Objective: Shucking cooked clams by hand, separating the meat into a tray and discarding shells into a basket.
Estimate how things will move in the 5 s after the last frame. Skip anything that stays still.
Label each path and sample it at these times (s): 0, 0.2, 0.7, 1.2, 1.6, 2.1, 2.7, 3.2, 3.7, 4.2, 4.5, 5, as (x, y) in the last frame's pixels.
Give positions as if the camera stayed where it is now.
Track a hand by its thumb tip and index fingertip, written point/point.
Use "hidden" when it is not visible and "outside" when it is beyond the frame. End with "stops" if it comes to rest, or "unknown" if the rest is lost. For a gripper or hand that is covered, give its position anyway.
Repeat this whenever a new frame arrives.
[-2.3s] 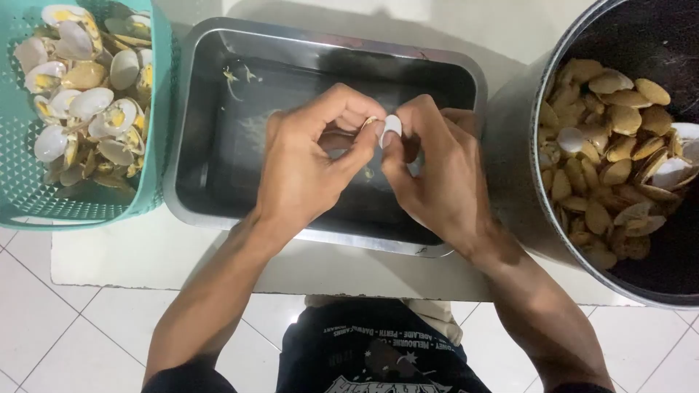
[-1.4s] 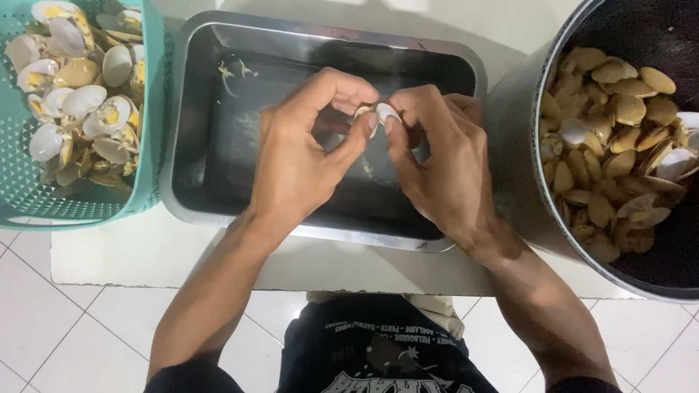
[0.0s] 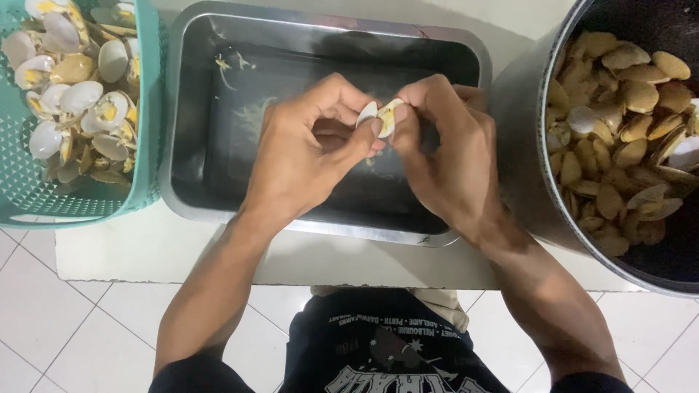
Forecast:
left hand: (385, 125)/(373, 124) (387, 131)/(378, 127) (385, 129)/(380, 132) (383, 122)/(381, 105) (371, 107)/(372, 106) (375, 113)/(369, 116) (379, 120)/(381, 123) (381, 118)/(378, 119) (374, 108)/(371, 109) (383, 124)/(384, 122) stops
right hand: (405, 110)/(401, 117) (403, 112)/(405, 123) (409, 109)/(407, 127) (405, 111)/(402, 124) (389, 126)/(396, 131) (397, 117)/(400, 138) (402, 120)/(401, 127) (397, 112)/(397, 124) (386, 131)/(392, 129) (403, 113)/(400, 122) stops

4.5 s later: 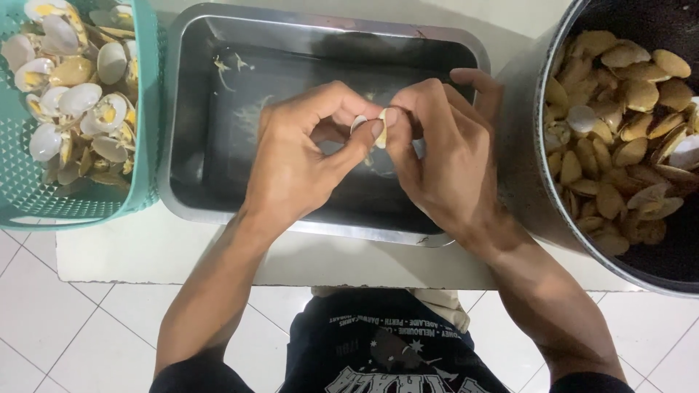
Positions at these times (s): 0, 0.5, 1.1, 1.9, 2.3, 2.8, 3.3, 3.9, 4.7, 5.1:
small clam with white interior: (374, 127) (374, 127) (371, 113) (373, 124) (373, 128) (372, 134) (350, 109) (64, 115) (68, 139) (70, 152)
left hand: (381, 122)/(381, 122) (377, 124)/(380, 121) (368, 109)/(370, 110) (378, 120)/(375, 121) (380, 125)/(380, 124) (384, 132)/(383, 127) (347, 106)/(357, 104) (61, 109)/(44, 105) (84, 87)/(63, 71) (487, 131)/(521, 128)
right hand: (397, 107)/(402, 122) (401, 109)/(401, 126) (391, 123)/(394, 130) (403, 108)/(401, 126) (397, 110)/(400, 129) (404, 112)/(405, 135) (404, 117)/(387, 122) (382, 120)/(385, 137) (383, 123)/(384, 134) (401, 141)/(392, 155)

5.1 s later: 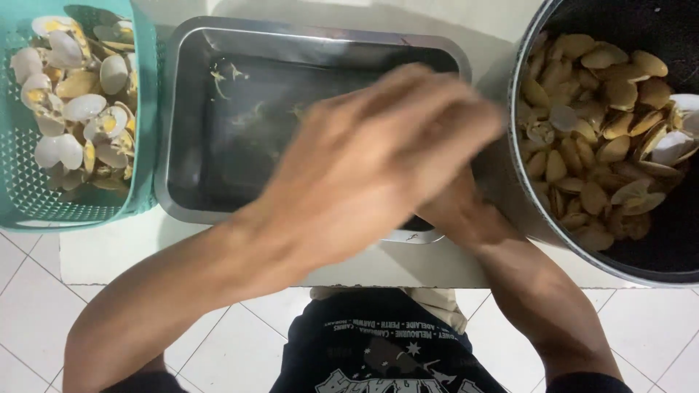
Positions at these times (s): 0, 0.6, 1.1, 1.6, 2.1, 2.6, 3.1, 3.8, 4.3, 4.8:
yellowish-brown clam: hidden hidden hidden hidden (642, 23) (611, 75) hidden hidden hidden hidden
left hand: (458, 126)/(485, 121) (564, 137)/(612, 110) (591, 120)/(622, 97) (673, 77)/outside (646, 26)/(610, 41) (598, 70)/(590, 76) (623, 145)/(632, 82) (631, 122)/(664, 74) (637, 101)/(680, 61) (603, 42)/(625, 46)
right hand: (388, 141)/(380, 155) (372, 127)/(381, 144) (379, 140)/(381, 147) (389, 163)/(384, 147) (382, 144)/(371, 105) (383, 143)/(394, 153) (386, 143)/(398, 154) (386, 138)/(400, 149) stops

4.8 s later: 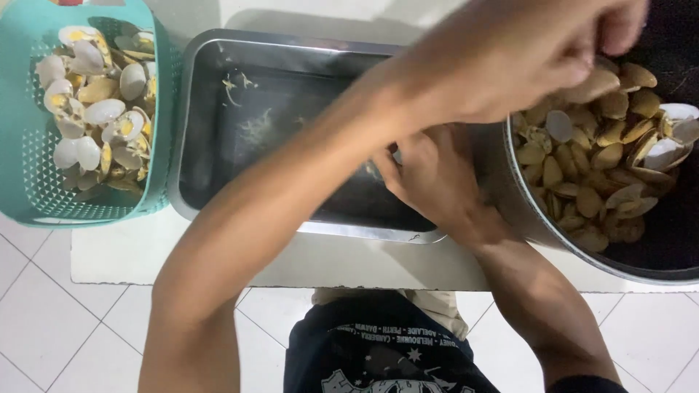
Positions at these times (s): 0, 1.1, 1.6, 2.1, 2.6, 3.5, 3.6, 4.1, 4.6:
tan clam with yellow meat: (591, 84) (360, 109) (357, 111) (365, 116) (363, 121) (348, 121) (346, 110) (360, 115) (366, 126)
left hand: (585, 53)/(602, 56) (358, 120)/(347, 101) (358, 123)/(349, 106) (356, 123)/(353, 103) (361, 126)/(361, 110) (348, 113)/(344, 108) (341, 103)/(337, 96) (360, 126)/(357, 103) (369, 137)/(359, 129)
right hand: (383, 143)/(399, 149) (360, 132)/(360, 92) (362, 130)/(358, 92) (391, 124)/(373, 88) (381, 127)/(370, 110) (389, 112)/(379, 101) (376, 116)/(374, 115) (381, 122)/(382, 128) (383, 111)/(381, 120)

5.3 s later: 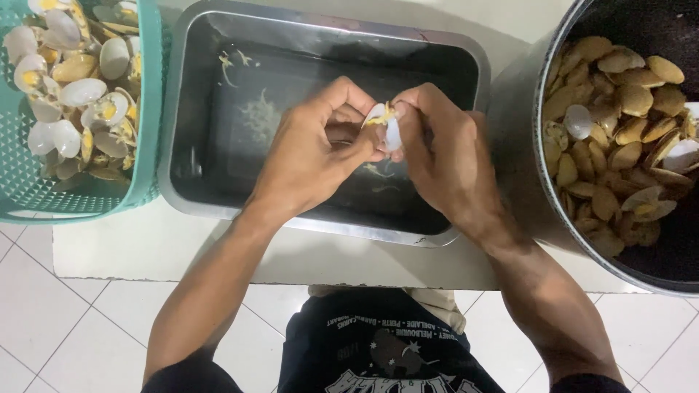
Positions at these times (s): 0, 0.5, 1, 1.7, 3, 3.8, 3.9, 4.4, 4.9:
right hand: (404, 106)/(393, 119) (387, 127)/(387, 113) (392, 123)/(393, 120) (386, 123)/(389, 117) (392, 113)/(393, 113) (395, 121)/(393, 120) (400, 107)/(399, 120) (382, 122)/(380, 112) (392, 122)/(389, 123)

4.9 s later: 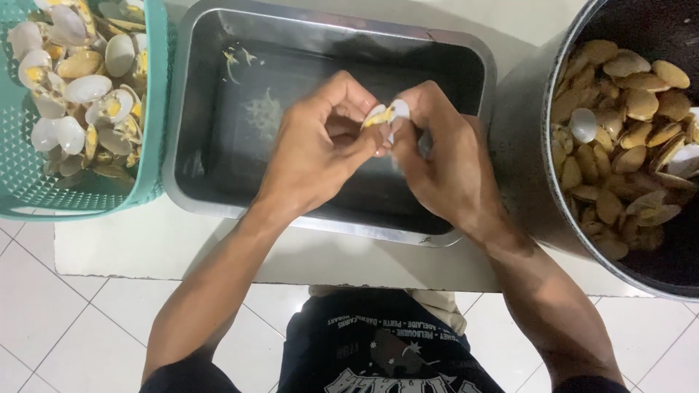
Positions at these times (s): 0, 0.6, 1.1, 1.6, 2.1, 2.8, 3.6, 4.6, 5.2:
right hand: (398, 123)/(396, 124) (399, 115)/(399, 127) (401, 119)/(402, 128) (405, 107)/(406, 132) (405, 121)/(397, 126) (407, 123)/(401, 127) (405, 127)/(397, 128) (404, 116)/(393, 124) (411, 119)/(397, 125)

